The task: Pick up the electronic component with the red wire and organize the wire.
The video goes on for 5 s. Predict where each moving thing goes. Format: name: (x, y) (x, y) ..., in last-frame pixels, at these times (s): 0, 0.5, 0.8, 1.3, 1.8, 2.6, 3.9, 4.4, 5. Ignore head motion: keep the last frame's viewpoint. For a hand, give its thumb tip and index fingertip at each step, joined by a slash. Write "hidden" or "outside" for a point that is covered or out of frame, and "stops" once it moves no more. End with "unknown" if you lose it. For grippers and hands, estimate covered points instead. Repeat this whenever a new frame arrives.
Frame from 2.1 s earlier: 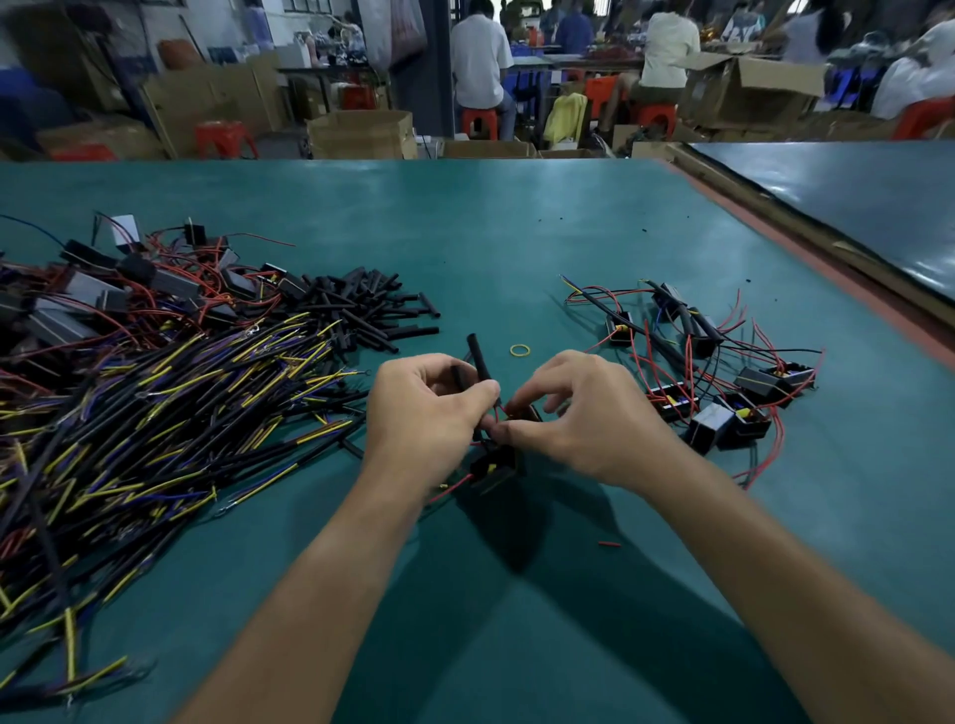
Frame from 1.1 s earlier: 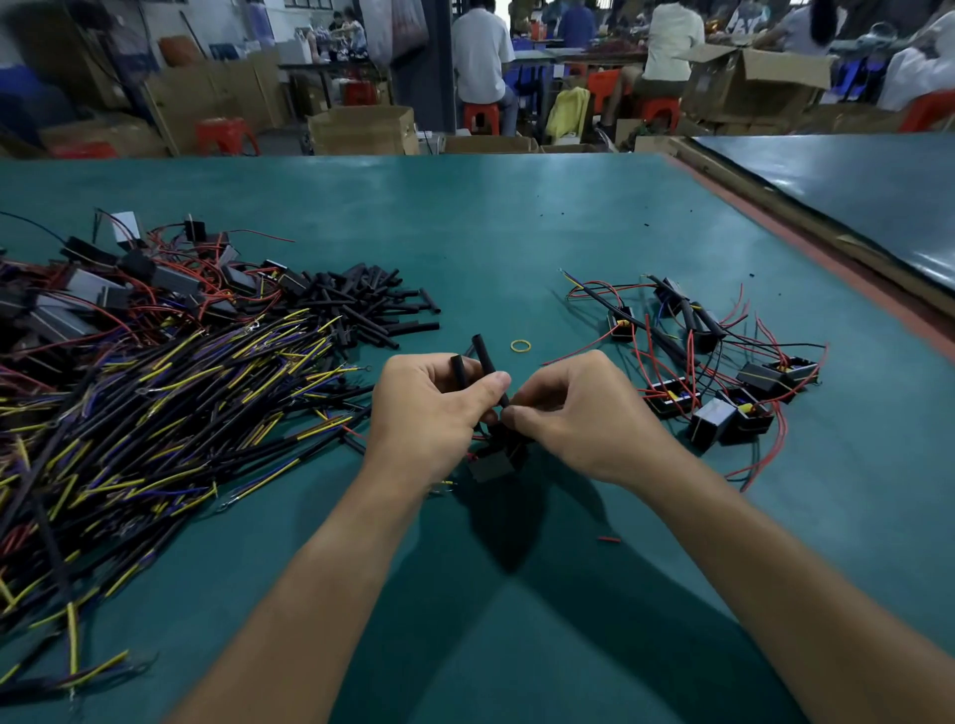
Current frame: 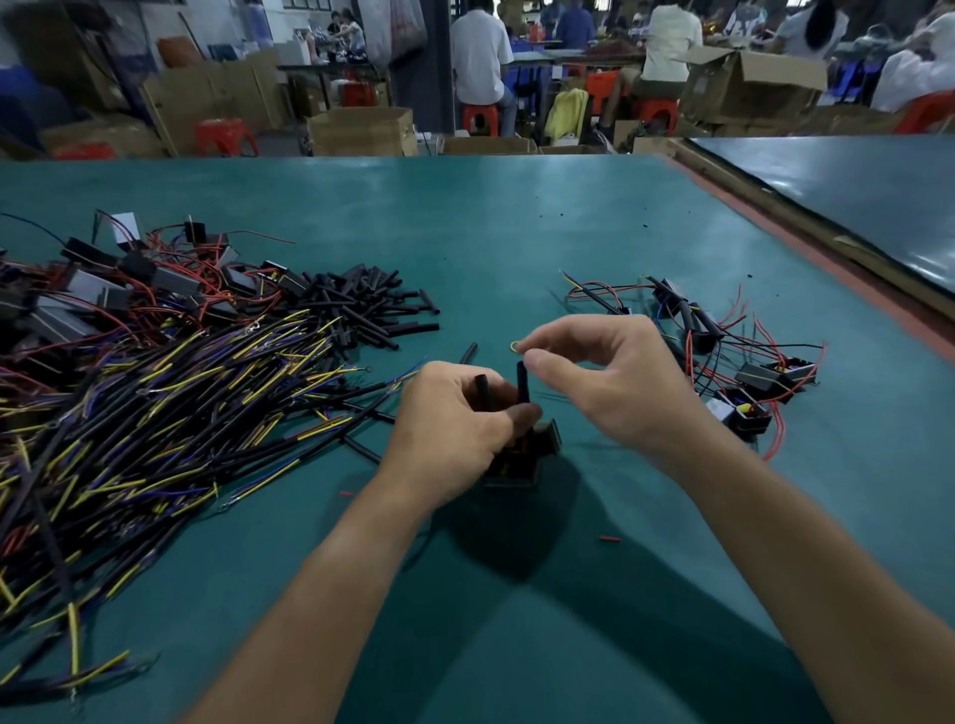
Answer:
black component pair with red wires and sleeves: (521, 455) (532, 469) (532, 464) (534, 464) (537, 466) (536, 471) (535, 476) (533, 473) (543, 486)
left hand: (534, 411)/(522, 426) (559, 431)/(532, 434) (527, 465)/(523, 440) (521, 461)/(529, 434) (524, 464)/(521, 431) (547, 458)/(525, 447) (570, 436)/(551, 436) (546, 428)/(535, 441) (556, 438)/(554, 446)
right hand: (526, 358)/(519, 361) (499, 406)/(502, 395) (522, 389)/(526, 389) (541, 396)/(544, 392) (522, 417)/(517, 412) (532, 401)/(537, 408) (553, 395)/(555, 412) (563, 399)/(558, 410) (560, 416)/(585, 443)

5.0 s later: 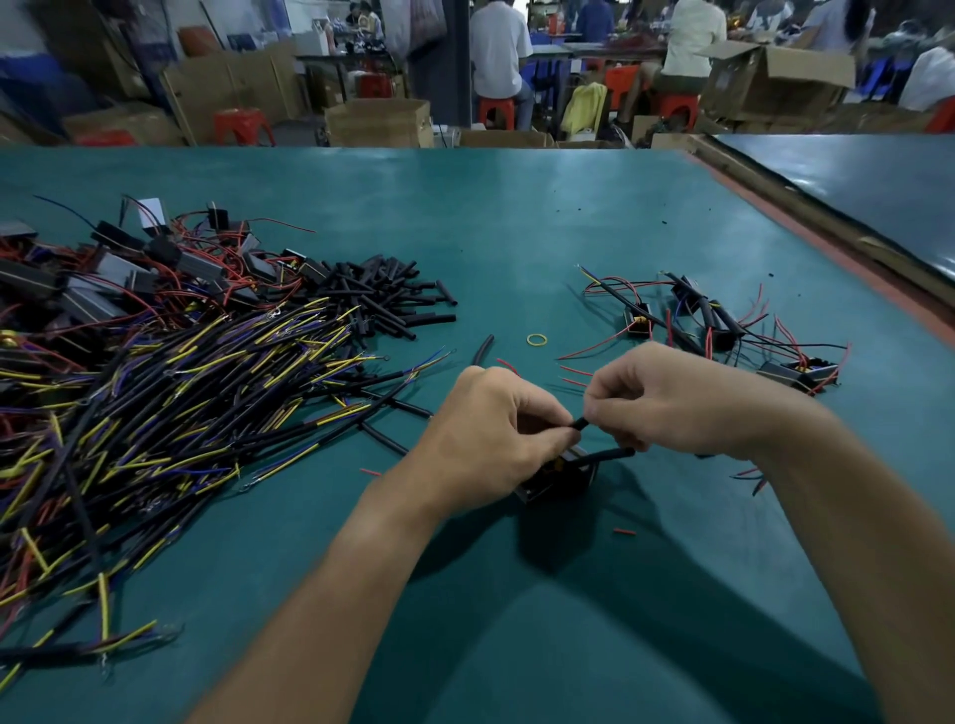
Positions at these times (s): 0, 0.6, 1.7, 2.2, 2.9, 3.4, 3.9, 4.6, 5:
black component pair with red wires and sleeves: (558, 478) (552, 470) hidden hidden (553, 473) (560, 475) (560, 468) (546, 465) (541, 462)
black sleeved cable with yellow and purple wires: hidden hidden hidden hidden (618, 271) (661, 300) (657, 304) (658, 305) (655, 289)
left hand: (573, 430)/(570, 438) (557, 418)/(567, 427) unknown
right hand: (577, 409)/(601, 437) (576, 406)/(570, 399) (302, 368)/(290, 359) (317, 382)/(302, 379) (601, 276)/(594, 269) (665, 267)/(646, 307) (651, 285)/(636, 306) (608, 328)/(611, 337) (609, 303)/(614, 319)

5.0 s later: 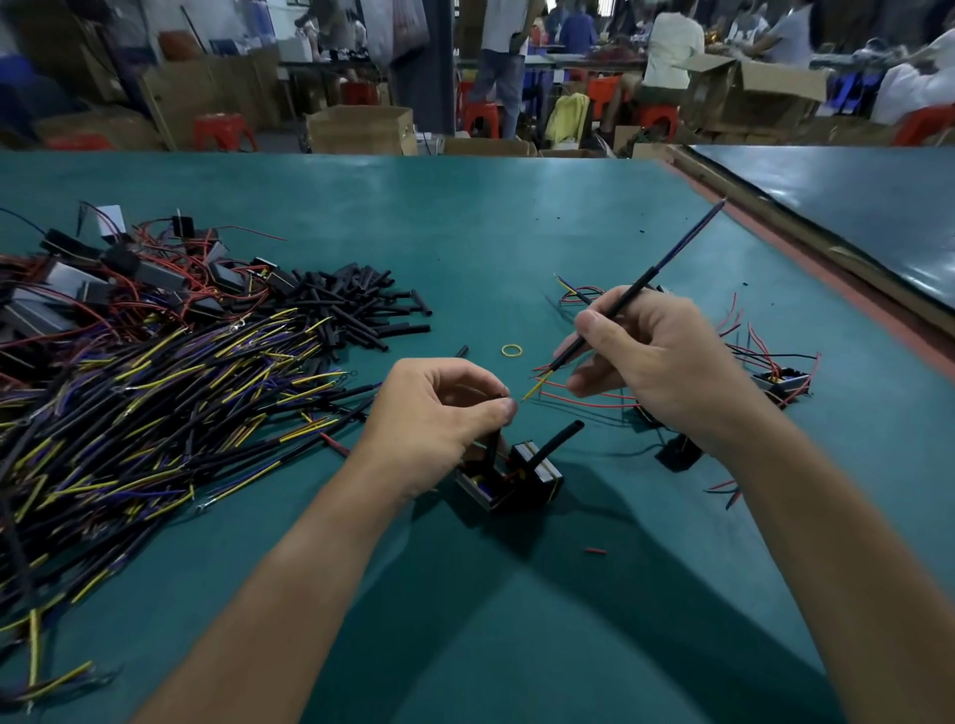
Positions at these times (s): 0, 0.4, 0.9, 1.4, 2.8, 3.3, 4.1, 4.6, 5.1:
black component pair with red wires and sleeves: (510, 479) (510, 481) (520, 495) (515, 491) (496, 502) stops
black sleeved cable with yellow and purple wires: (622, 302) (609, 305) (626, 296) (632, 287) (597, 290) (597, 285) (576, 278) (548, 268) (533, 268)
left hand: (514, 409)/(509, 410) (513, 410)/(508, 409) (561, 475)/(550, 444) (564, 429)/(541, 421) (547, 410)/(539, 404) (536, 398)/(547, 407) (530, 397)/(535, 400) (519, 389)/(523, 390) (513, 383)/(519, 384)
right hand: (578, 315)/(583, 332) (571, 320)/(576, 337) (563, 378)/(585, 324) (561, 382)/(570, 309) (556, 376)/(547, 338) (556, 375)/(546, 338) (541, 396)/(549, 412) (521, 402)/(531, 406) (517, 390)/(515, 399)

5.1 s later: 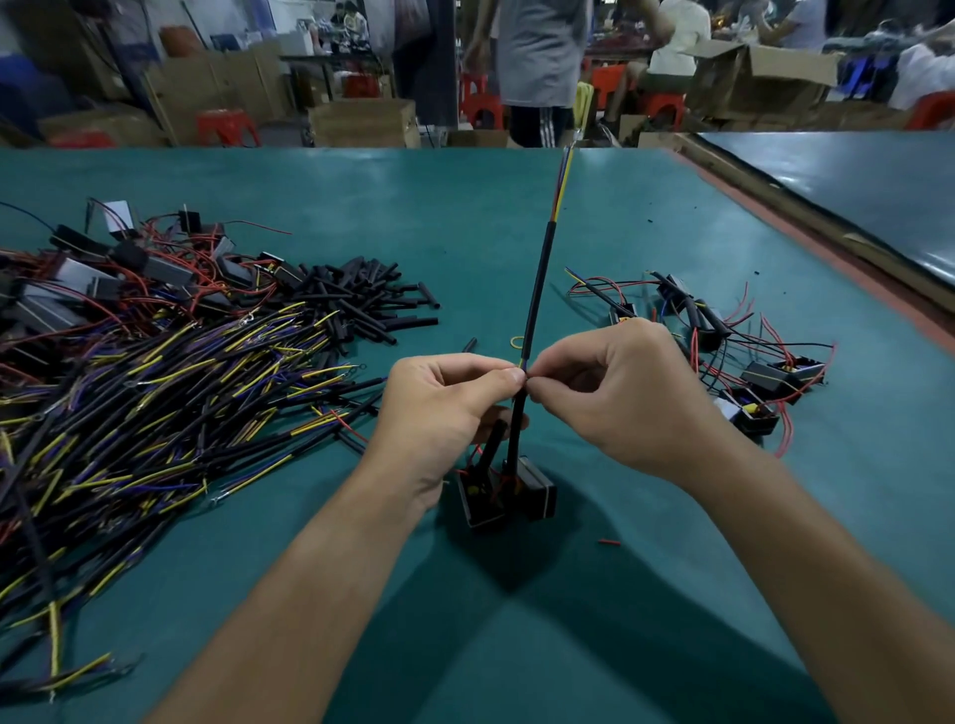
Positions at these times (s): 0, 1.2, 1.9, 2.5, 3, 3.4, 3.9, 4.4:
black sleeved cable with yellow and purple wires: (545, 258) (544, 258) (553, 260) (519, 272) (522, 260) (530, 241) (511, 237) (493, 243)
left hand: (525, 375)/(531, 376) (520, 375)/(529, 372) (516, 376)/(524, 371) (509, 369)/(516, 371) (508, 366)/(512, 365) (507, 364)/(515, 358) (512, 358)/(521, 354) (517, 359)/(525, 359)
right hand: (529, 381)/(527, 391) (526, 371)/(533, 396) (520, 371)/(522, 390) (536, 369)/(529, 390) (527, 370)/(555, 405) (515, 376)/(514, 384) (518, 365)/(520, 376) (527, 354)/(523, 363)

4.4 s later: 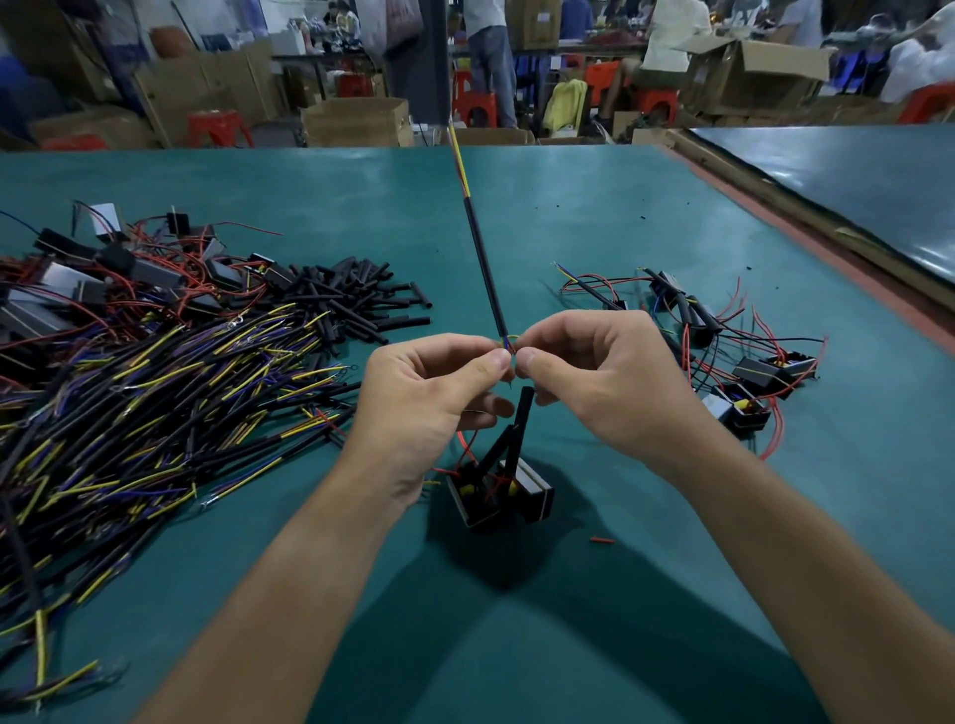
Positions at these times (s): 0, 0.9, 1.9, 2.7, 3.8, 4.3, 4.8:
black sleeved cable with yellow and purple wires: (479, 242) (563, 234) (588, 270) (534, 238) (511, 238) (522, 241) (522, 249)
left hand: (505, 358)/(513, 359) (529, 374)/(536, 369) (551, 397)/(537, 395) (527, 362)/(522, 369) (512, 353)/(507, 363) (513, 358)/(508, 363) (513, 364)/(509, 370)
right hand: (516, 354)/(512, 363) (533, 380)/(547, 396) (532, 405)/(545, 422) (533, 396)/(546, 413) (559, 454)/(548, 444) (517, 412)/(516, 416) (505, 407)/(514, 409)

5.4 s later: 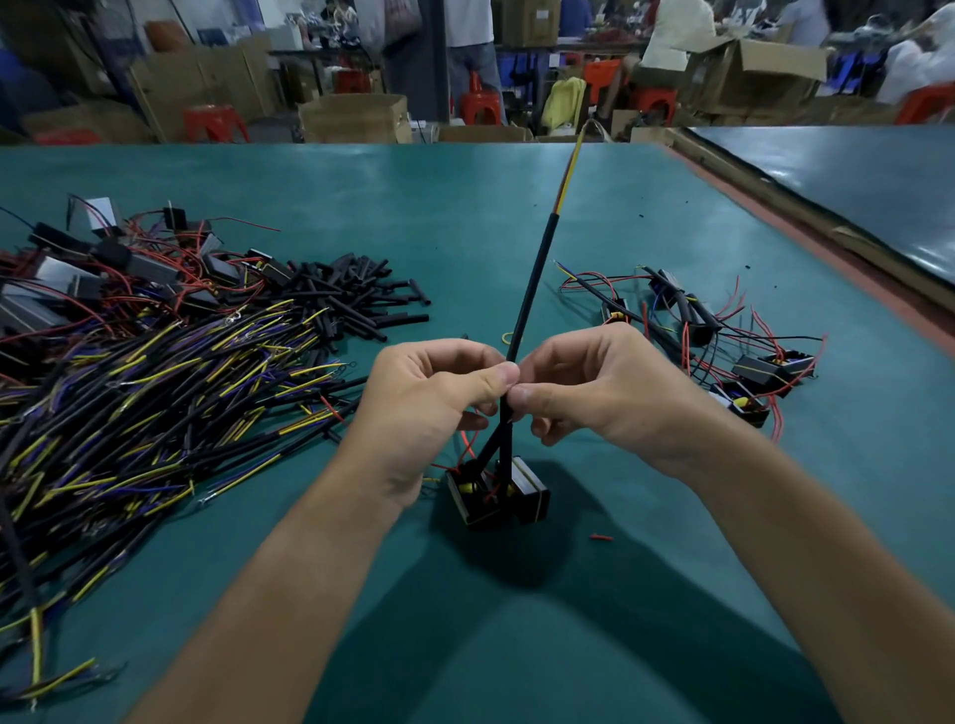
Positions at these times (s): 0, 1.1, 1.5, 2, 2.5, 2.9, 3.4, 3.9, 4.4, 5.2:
black component pair with red wires and sleeves: (498, 494) (496, 496) (499, 498) (499, 494) (500, 495) (501, 489) (508, 473) (508, 470) (537, 503) (542, 494)
black sleeved cable with yellow and purple wires: (543, 254) (560, 261) (581, 259) (552, 269) (571, 308) (516, 303) (483, 310) (471, 285) (549, 245) (503, 287)
left hand: (517, 371)/(514, 380) (541, 389)/(533, 393) (537, 395)/(532, 393) (529, 389)/(529, 399) (530, 406)/(523, 417) (502, 373)/(507, 403) (494, 360)/(500, 384) (496, 360)/(491, 367) (517, 367)/(519, 355) (493, 360)/(497, 384)
right hand: (504, 399)/(510, 401) (563, 483)/(545, 455) (526, 430)/(528, 435) (523, 415)/(533, 415) (501, 420)/(531, 432) (491, 396)/(509, 402) (506, 381)/(497, 383) (506, 366)/(501, 381) (510, 388)/(519, 393) (507, 373)/(507, 387)

